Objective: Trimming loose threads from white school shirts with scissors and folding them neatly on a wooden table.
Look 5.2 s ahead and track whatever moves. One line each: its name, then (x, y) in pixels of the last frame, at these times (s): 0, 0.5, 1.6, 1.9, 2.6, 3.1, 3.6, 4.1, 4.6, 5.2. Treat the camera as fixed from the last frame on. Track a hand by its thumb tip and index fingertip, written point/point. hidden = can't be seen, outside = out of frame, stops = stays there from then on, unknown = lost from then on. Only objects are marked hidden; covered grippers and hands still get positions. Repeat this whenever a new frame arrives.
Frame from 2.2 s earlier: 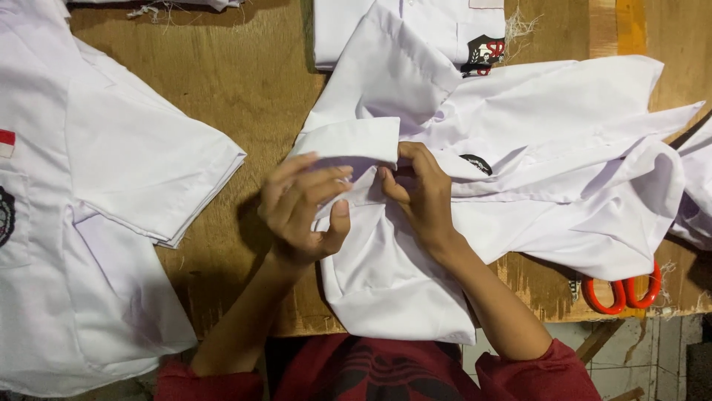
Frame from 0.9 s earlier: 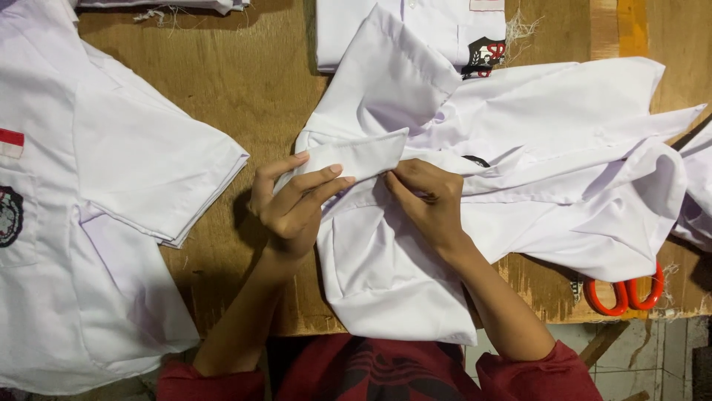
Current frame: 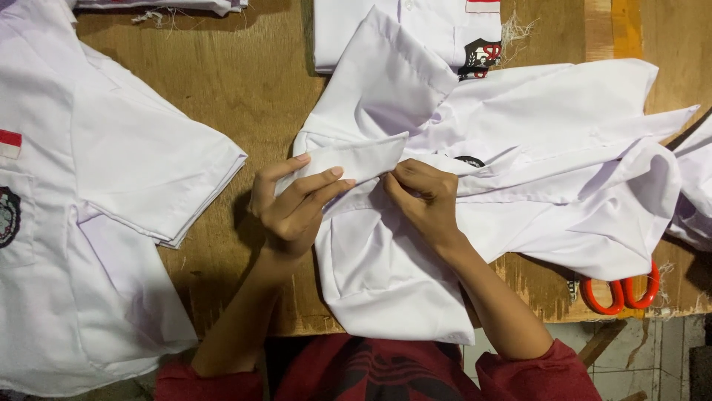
white short-sleeved school shirt: (472, 185) (473, 186) (469, 185) (465, 190) (466, 192) (468, 191) (470, 190) (466, 191) (471, 192) (446, 208)
left hand: (345, 180)/(347, 181) (355, 189)/(356, 190) (332, 178)/(337, 176) (297, 135)/(311, 152) (293, 144)/(309, 152) (369, 185)/(339, 183) (366, 191)/(349, 194) (354, 187)/(337, 199) (357, 188)/(336, 204) (288, 176)/(270, 193)
right hand: (390, 173)/(381, 175) (387, 163)/(384, 161) (386, 170)/(389, 168) (378, 184)/(373, 164) (369, 191)/(364, 179) (373, 176)/(373, 172) (371, 180)/(377, 174) (364, 183)/(370, 175) (366, 186)/(369, 181) (505, 193)/(510, 194)

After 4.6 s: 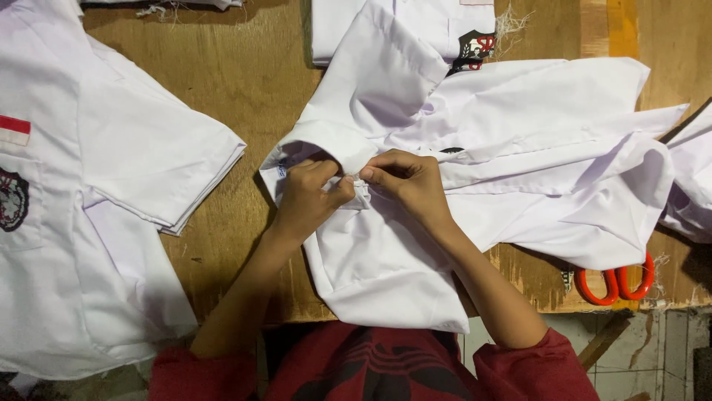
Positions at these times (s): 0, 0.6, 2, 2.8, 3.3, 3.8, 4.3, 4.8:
white short-sleeved school shirt: (462, 178) (435, 191) (374, 194) (372, 236) (377, 232) (382, 265) (378, 294) (399, 273)
left hand: (353, 176)/(331, 192) (284, 162)/(267, 178) (202, 170)/(187, 132) (264, 56)/(239, 22) (335, 288)/(328, 260) (273, 309)/(286, 278) (276, 252)/(275, 227) (301, 156)/(293, 153)
right hand: (360, 173)/(364, 169) (495, 179)/(499, 180) (474, 151)/(497, 110) (501, 317)/(516, 286) (491, 242)/(505, 214) (514, 282)/(521, 256) (555, 193)/(547, 188) (548, 153)/(548, 148)

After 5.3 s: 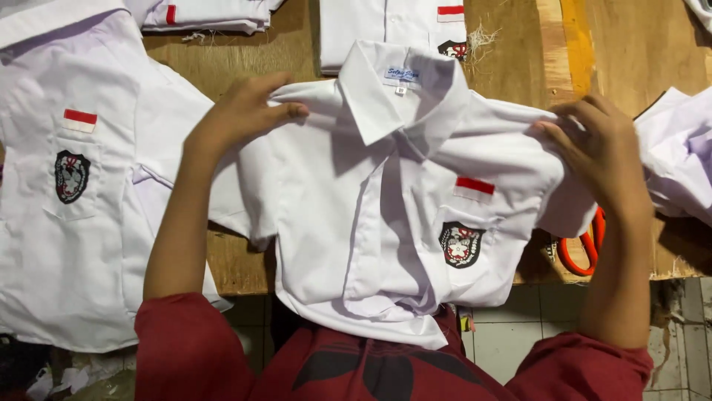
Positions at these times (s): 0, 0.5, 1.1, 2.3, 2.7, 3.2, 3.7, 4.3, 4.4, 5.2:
white short-sleeved school shirt: (389, 212) (395, 219) (392, 216) (393, 207) (392, 201) (393, 204) (393, 206) (392, 209) (394, 207) (395, 194)
left hand: (312, 114)/(295, 112) (386, 84)/(365, 95) (373, 87)/(376, 84) (372, 84)/(374, 92) (377, 83)/(377, 88) (367, 76)/(356, 101) (370, 78)/(348, 102) (370, 89)/(351, 89) (376, 96)/(352, 88) (375, 153)/(381, 142)
right hand: (537, 130)/(547, 116) (437, 92)/(443, 93) (418, 81)/(419, 78) (429, 84)/(424, 83) (420, 84)/(416, 84) (422, 79)/(422, 80) (426, 80)/(433, 86) (429, 83)/(452, 102) (427, 85)/(457, 99) (398, 161)/(409, 152)

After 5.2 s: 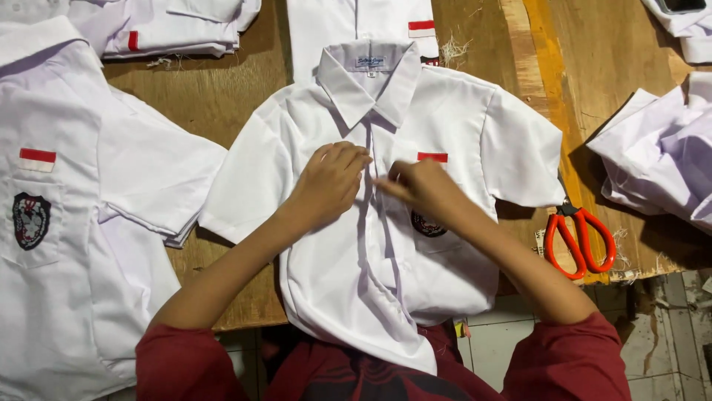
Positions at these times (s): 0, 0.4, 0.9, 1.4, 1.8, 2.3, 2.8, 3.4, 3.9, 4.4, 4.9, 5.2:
left hand: (357, 171)/(363, 160) (368, 189)/(376, 171) (370, 195)/(384, 171) (362, 173)/(370, 158) (447, 154)/(467, 125) (437, 157)/(450, 130) (434, 158)/(448, 131) (422, 151)/(442, 132) (226, 205)/(201, 188) (145, 188)/(135, 186) (156, 184)/(107, 167) (162, 200)/(174, 207)
right hand: (382, 178)/(393, 168) (383, 217)/(400, 188) (411, 213)/(425, 206) (459, 186)/(456, 174) (552, 137)/(551, 150) (572, 167)/(565, 192) (571, 153)/(588, 139) (577, 156)/(612, 133) (336, 194)/(319, 176) (344, 181)/(327, 156) (350, 182)/(336, 158) (347, 181)/(333, 157)

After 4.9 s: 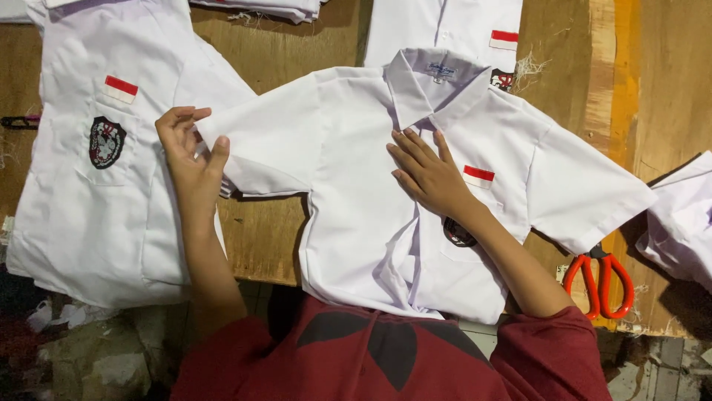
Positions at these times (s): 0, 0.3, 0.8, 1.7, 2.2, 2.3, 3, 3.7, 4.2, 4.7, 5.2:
white short-sleeved school shirt: (412, 212) (409, 210) (387, 210) (404, 190) (425, 197) (429, 192) (423, 190) (425, 199) stops
left hand: (226, 135)/(189, 111) (227, 150)/(233, 159) (215, 134)/(187, 113) (267, 155)/(256, 125) (412, 170)/(415, 164) (416, 170)/(428, 163) (399, 171)/(425, 148) (421, 203)/(425, 181) (418, 195)/(408, 185) (417, 191)/(409, 184) (417, 188)/(408, 186)
right hand: (395, 173)/(387, 146) (393, 171)/(385, 145) (362, 173)/(345, 156) (324, 197)/(328, 189) (399, 203)/(408, 193) (403, 204)/(414, 194) (416, 201)/(416, 187) (433, 189)/(433, 188) (440, 182)/(442, 183) (453, 172)/(453, 173) (427, 191)/(429, 182)

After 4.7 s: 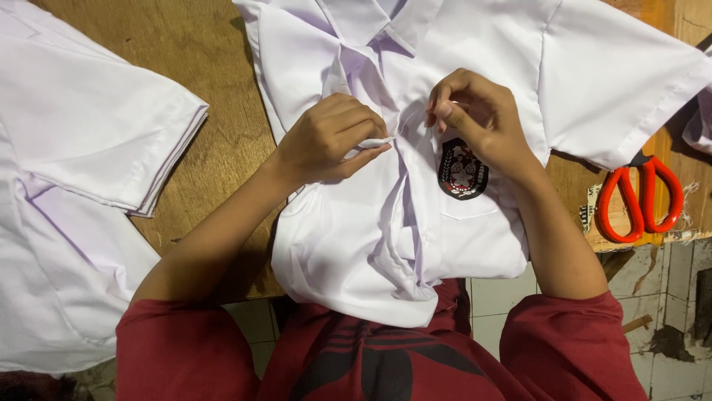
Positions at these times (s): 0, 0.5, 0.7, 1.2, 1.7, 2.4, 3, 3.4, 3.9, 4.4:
white short-sleeved school shirt: (406, 150) (405, 151) (405, 152) (406, 151) (407, 149) (413, 161) (402, 159) (400, 164) (398, 155) (399, 145)
red-handled scissors: (639, 172) (639, 172) (639, 172) (639, 172) (639, 172) (639, 172) (637, 190) (644, 221) (480, 183) (464, 180)
left hand: (391, 145)/(377, 138) (389, 141)/(376, 141) (392, 145)/(385, 133) (392, 154)/(382, 136) (382, 140)/(377, 135) (383, 137)/(376, 137) (376, 138)/(369, 138) (370, 129)/(363, 131) (379, 137)/(370, 136) (378, 147)/(369, 142)
right hand: (435, 106)/(435, 106) (404, 140)/(403, 128) (407, 134)/(408, 131) (411, 130)/(413, 134) (413, 118)/(418, 118) (648, 177)/(670, 165) (621, 205)/(638, 213) (614, 223)/(673, 224) (479, 203)/(509, 169) (466, 203)/(485, 168)

